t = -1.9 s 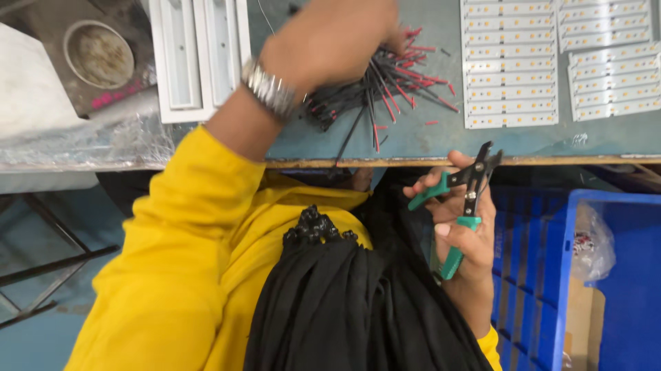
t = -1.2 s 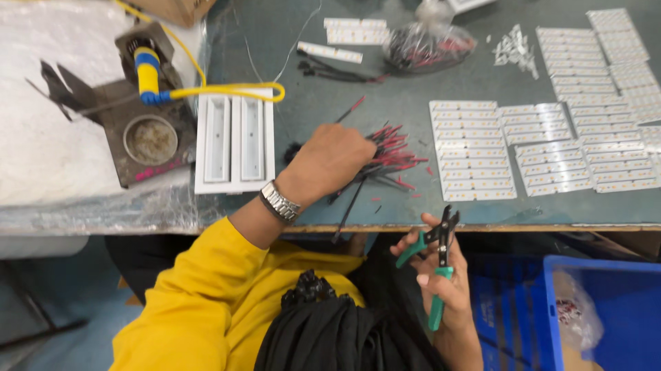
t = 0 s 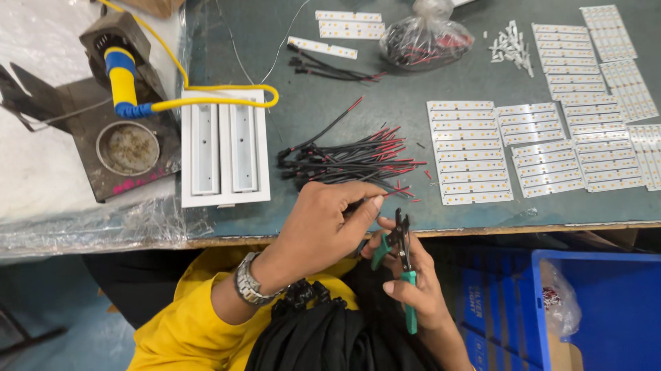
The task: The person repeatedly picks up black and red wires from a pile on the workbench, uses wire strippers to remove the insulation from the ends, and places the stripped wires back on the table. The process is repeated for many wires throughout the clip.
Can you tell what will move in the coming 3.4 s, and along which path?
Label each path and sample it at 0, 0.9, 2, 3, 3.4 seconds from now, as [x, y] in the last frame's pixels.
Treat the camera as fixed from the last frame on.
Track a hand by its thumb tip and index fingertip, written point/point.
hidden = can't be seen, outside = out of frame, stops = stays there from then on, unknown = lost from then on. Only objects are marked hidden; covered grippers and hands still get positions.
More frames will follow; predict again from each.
black and red connector wire: [367, 201] [326, 235] [324, 227] stops
left hand: [378, 202]/[382, 194] [374, 232]/[378, 228] [373, 226]/[374, 224] [366, 228]/[369, 228] [367, 229]/[369, 227]
right hand: [392, 290]/[381, 222] [383, 299]/[383, 229] [382, 300]/[379, 223] [383, 298]/[371, 236] [382, 296]/[370, 236]

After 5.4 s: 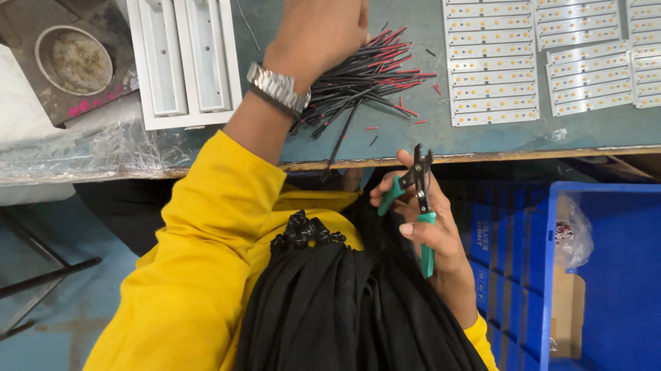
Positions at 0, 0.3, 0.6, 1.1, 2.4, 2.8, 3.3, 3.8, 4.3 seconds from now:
green-handled wire strippers: [416, 198] [413, 196] [408, 192] [404, 183] [413, 195] [411, 197] [411, 198] [407, 196] [405, 196]
black and red connector wire: hidden hidden hidden [367, 97] [343, 148] [342, 147] [349, 149] stops
right hand: [409, 229]/[401, 152] [407, 229]/[397, 153] [401, 223]/[391, 151] [391, 211]/[389, 139] [397, 224]/[392, 159] [396, 224]/[390, 159] [395, 225]/[395, 157] [390, 225]/[388, 160] [388, 225]/[387, 161]

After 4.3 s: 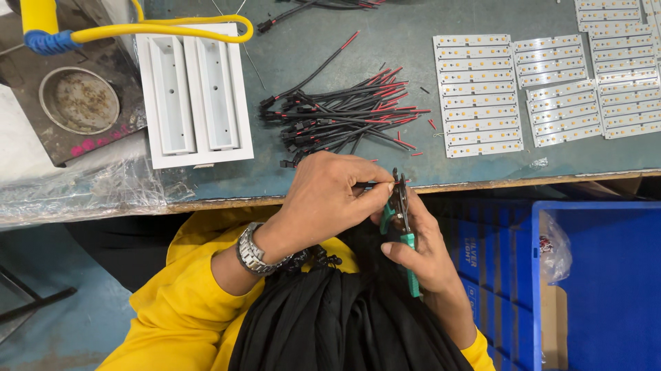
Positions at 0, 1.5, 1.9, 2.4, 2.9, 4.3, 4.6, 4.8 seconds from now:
green-handled wire strippers: [402, 222] [399, 222] [397, 221] [397, 222] [398, 222] [420, 218] stops
black and red connector wire: [349, 180] [353, 186] [354, 183] [354, 183] [352, 183] hidden hidden [312, 31]
right hand: [387, 250]/[383, 186] [386, 253]/[381, 184] [384, 250]/[379, 188] [383, 250]/[378, 190] [384, 251]/[377, 189] [409, 245]/[408, 172] [413, 240]/[417, 175] [411, 232]/[412, 176]

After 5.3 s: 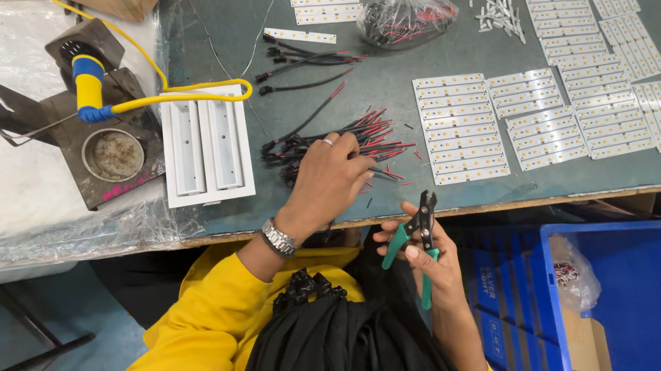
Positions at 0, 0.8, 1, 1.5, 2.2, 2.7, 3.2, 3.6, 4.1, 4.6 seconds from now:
green-handled wire strippers: [419, 239] [412, 236] [402, 239] [399, 246] [400, 250] [401, 250] [401, 250] [394, 249] [383, 251] [385, 252]
black and red connector wire: hidden [343, 150] [356, 166] [351, 198] [340, 209] [340, 209] [343, 208] [341, 208] stops
left hand: [368, 177]/[368, 165] [366, 144]/[364, 137] [379, 168]/[380, 158] [376, 202]/[381, 202] [376, 218]/[382, 213] [381, 219]/[384, 212] [380, 214]/[383, 210] [374, 214]/[374, 209] [368, 212]/[371, 217] [367, 216]/[370, 223]
right hand: [410, 249]/[405, 206] [399, 249]/[394, 206] [388, 251]/[385, 207] [382, 266]/[384, 207] [381, 269]/[382, 215] [383, 270]/[381, 217] [385, 272]/[386, 217] [374, 268]/[379, 212] [365, 270]/[368, 217] [370, 273]/[364, 224]

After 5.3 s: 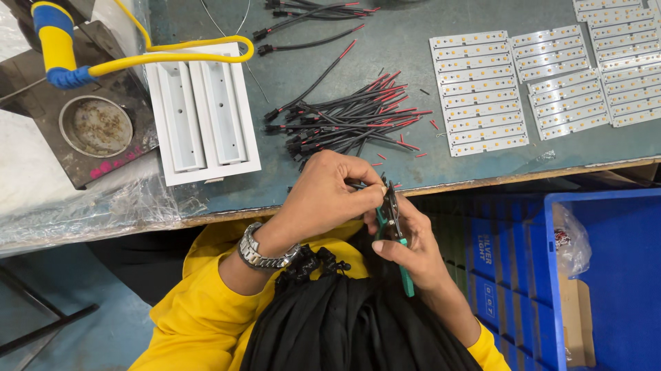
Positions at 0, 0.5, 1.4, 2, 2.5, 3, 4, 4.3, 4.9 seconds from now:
green-handled wire strippers: [395, 227] [394, 227] [415, 217] [384, 245] [371, 253] [378, 239] [408, 234] stops
black and red connector wire: [348, 184] [350, 185] [356, 158] [343, 26] [314, 47] stops
black and red connector wire: hidden hidden hidden hidden hidden [338, 100] [351, 189] [348, 191] [350, 194]
left hand: [375, 192]/[380, 196] [376, 195]/[378, 199] [382, 161]/[399, 168] [371, 21]/[377, 21] [355, 127]/[352, 120] [364, 95]/[361, 91] [388, 189]/[391, 186] [392, 192]/[392, 188] [387, 202]/[395, 191]
right hand: [378, 248]/[369, 202] [380, 250]/[368, 203] [408, 240]/[397, 173] [400, 243]/[372, 215] [392, 259]/[360, 222] [389, 256]/[366, 214] [396, 267]/[388, 202] [398, 264]/[401, 196] [397, 264]/[399, 195]

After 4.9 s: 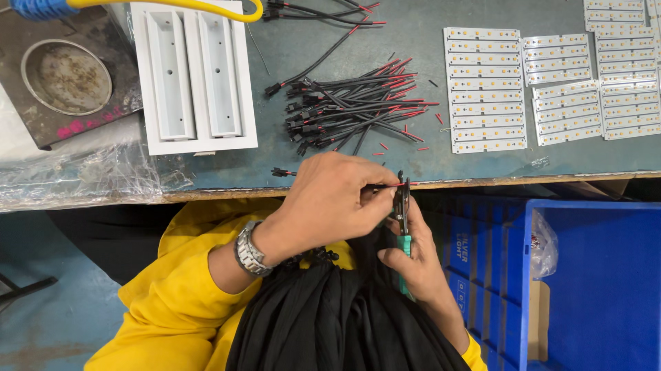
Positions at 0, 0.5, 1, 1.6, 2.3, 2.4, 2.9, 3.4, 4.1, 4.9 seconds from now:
green-handled wire strippers: [403, 227] [402, 225] [400, 226] [393, 224] [387, 218] [386, 217] [385, 217] [406, 219] [406, 220] [402, 224]
black and red connector wire: [346, 182] [348, 181] [348, 182] [345, 179] [342, 172] [342, 171] [341, 171] [366, 31] [317, 20] [317, 20]
left hand: [385, 193]/[393, 184] [390, 189]/[390, 184] [389, 189]/[390, 184] [380, 186]/[384, 186] [376, 180]/[375, 178] [376, 178]/[375, 177] [376, 180]/[378, 183] [415, 26]/[400, 30] [362, 111]/[351, 108] [386, 157]/[385, 150]
right hand: [384, 257]/[392, 187] [385, 258]/[392, 188] [384, 258]/[393, 189] [381, 255]/[373, 201] [376, 249]/[368, 206] [375, 249]/[366, 202] [374, 247]/[364, 203] [396, 251]/[387, 186] [397, 250]/[387, 185] [392, 256]/[381, 189]

